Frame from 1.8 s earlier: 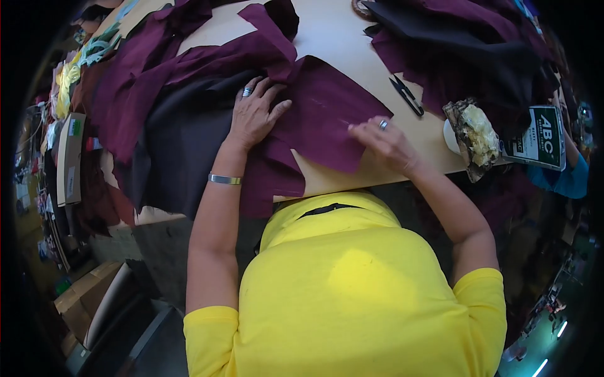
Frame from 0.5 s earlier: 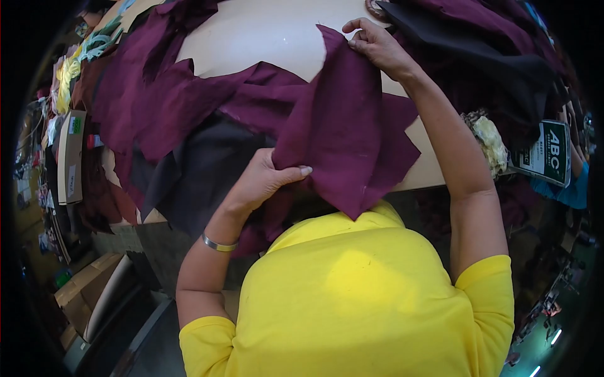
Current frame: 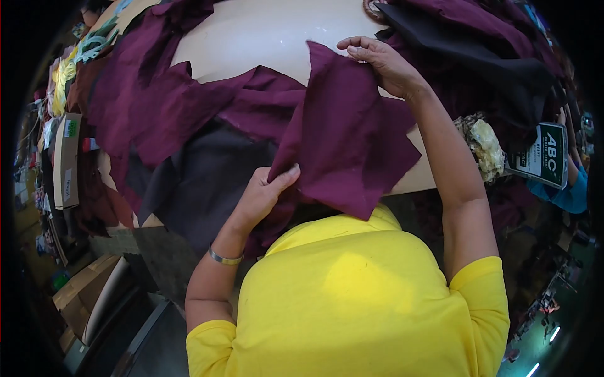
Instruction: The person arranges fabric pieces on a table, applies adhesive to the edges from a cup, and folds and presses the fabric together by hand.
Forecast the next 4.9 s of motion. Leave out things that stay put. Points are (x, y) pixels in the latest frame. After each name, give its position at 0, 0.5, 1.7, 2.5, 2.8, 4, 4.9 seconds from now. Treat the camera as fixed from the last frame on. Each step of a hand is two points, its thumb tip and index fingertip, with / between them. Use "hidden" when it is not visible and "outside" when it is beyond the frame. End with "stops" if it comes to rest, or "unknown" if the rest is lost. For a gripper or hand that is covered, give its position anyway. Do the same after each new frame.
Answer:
maroon fabric panel with black lining: (274, 132) (266, 136) (239, 134) (243, 137) (234, 71) (292, 91) (301, 94)
left hand: (297, 168)/(301, 182) (309, 170)/(310, 166) (152, 116)/(162, 104) (125, 117)/(145, 101) (90, 111)/(108, 86) (222, 56)/(220, 44) (224, 88)/(223, 81)
right hand: (346, 54)/(339, 47) (349, 70)/(340, 48) (362, 125)/(315, 96) (341, 133)/(304, 119) (313, 24)/(300, 21) (352, 43)/(340, 27) (360, 87)/(363, 41)

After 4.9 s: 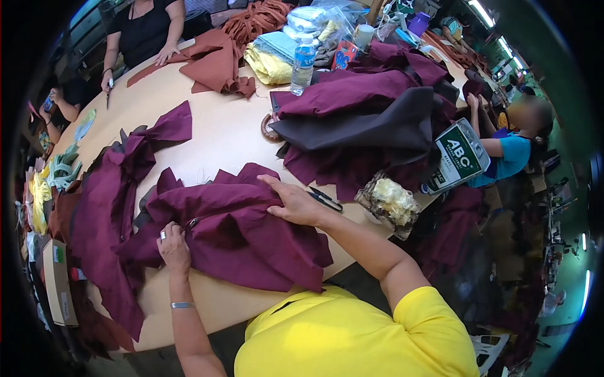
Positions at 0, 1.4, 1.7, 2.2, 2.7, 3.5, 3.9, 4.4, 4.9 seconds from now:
maroon fabric panel with black lining: (236, 226) (179, 262) (66, 250) (108, 229) (102, 209) (105, 197) stops
maroon fabric panel with black lining: (363, 118) (363, 118) (363, 118) (363, 118) (363, 118) (258, 157) (225, 212) (220, 235) (168, 235)
left hand: (180, 232)/(179, 227) (122, 319)/(109, 312) unknown
right hand: (270, 212)/(260, 175) (189, 168)/(163, 168) unknown

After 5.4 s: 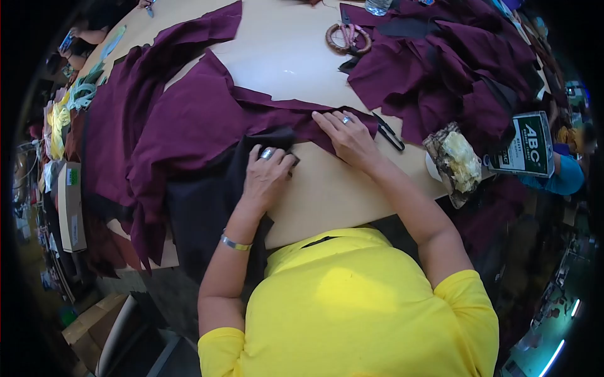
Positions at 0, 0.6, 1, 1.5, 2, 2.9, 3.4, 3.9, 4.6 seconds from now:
maroon fabric panel with black lining: (208, 146) (207, 151) (187, 145) (214, 165) (208, 167) (209, 162) stops
glue-crusted cardboard lid: (456, 162) (456, 162) (456, 162) (456, 162) (456, 162) (475, 158) stops
left hand: (288, 173)/(290, 161) (271, 144)/(276, 119) (175, 109)/(191, 78) (272, 196)/(287, 176) (292, 179)/(294, 152) unknown
right hand: (333, 134)/(317, 113) (347, 133)/(313, 105) (333, 69)/(300, 46) (354, 150)/(343, 124) (323, 137)/(328, 102) (477, 160)/(491, 137) (440, 185)/(449, 166) (446, 186)/(460, 173) (371, 153)/(361, 134)

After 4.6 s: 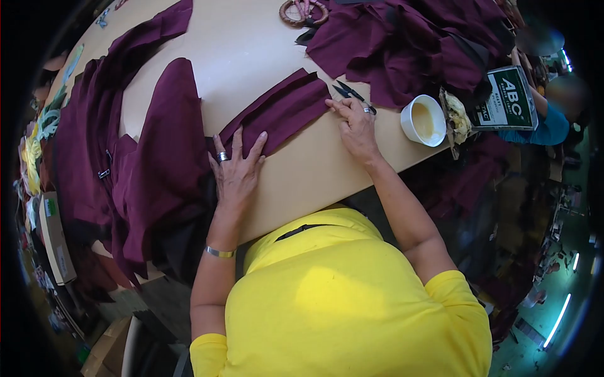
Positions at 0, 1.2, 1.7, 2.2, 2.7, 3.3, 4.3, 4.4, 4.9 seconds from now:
right hand: (341, 122)/(328, 104) (339, 118)/(325, 96) (318, 142)/(300, 121) (319, 136)/(303, 114) (300, 151)/(281, 134) (419, 146)/(428, 125) (389, 149)/(382, 133) (334, 159)/(315, 143) (282, 170)/(270, 147)

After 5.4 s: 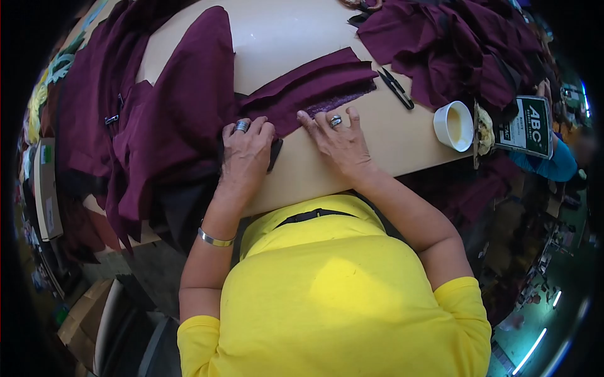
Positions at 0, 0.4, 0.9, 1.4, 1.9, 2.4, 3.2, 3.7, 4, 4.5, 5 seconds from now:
maroon fabric panel with black lining: (193, 115) (193, 117) (193, 117) (188, 115) (220, 90) (205, 52) (216, 47) (224, 30) (192, 38) (214, 32) (261, 68)
left hand: (269, 137)/(267, 130) (267, 138)/(264, 134) (268, 138)/(263, 136) (254, 154)/(254, 132) outside unknown
right hand: (323, 135)/(302, 112) (306, 141)/(287, 121) (332, 131)/(310, 112) (362, 119)/(339, 98) (330, 136)/(362, 75) (275, 87)/(313, 27) (286, 78)/(291, 62) (257, 118)/(224, 95) (240, 99)/(273, 20) (365, 38)/outside (394, 39)/outside

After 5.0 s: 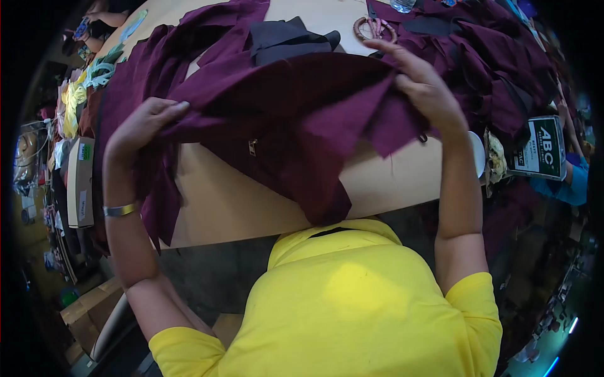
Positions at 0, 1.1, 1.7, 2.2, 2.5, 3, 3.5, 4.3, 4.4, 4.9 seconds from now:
maroon fabric panel with black lining: (288, 108) (231, 120) (211, 126) (206, 134) (211, 123) (208, 126) (246, 114) (249, 121) stops
left hand: (187, 105)/(180, 126) (89, 168)/(72, 162) (264, 111)/(273, 99) (270, 132)/(238, 118) (157, 109)/(151, 91) (274, 150)/(306, 131) (303, 168)/(328, 144) (303, 167)/(330, 144) (305, 167)/(333, 145) (306, 167)/(336, 149)
right hand: (396, 82)/(367, 44) (299, 58)/(218, 18) (322, 151)/(309, 123) (308, 118)/(274, 102) (281, 62)/(225, 24) (379, 113)/(360, 99) (425, 137)/(421, 110) (458, 180)/(465, 160) (460, 179)/(471, 164) (424, 161)/(419, 150)

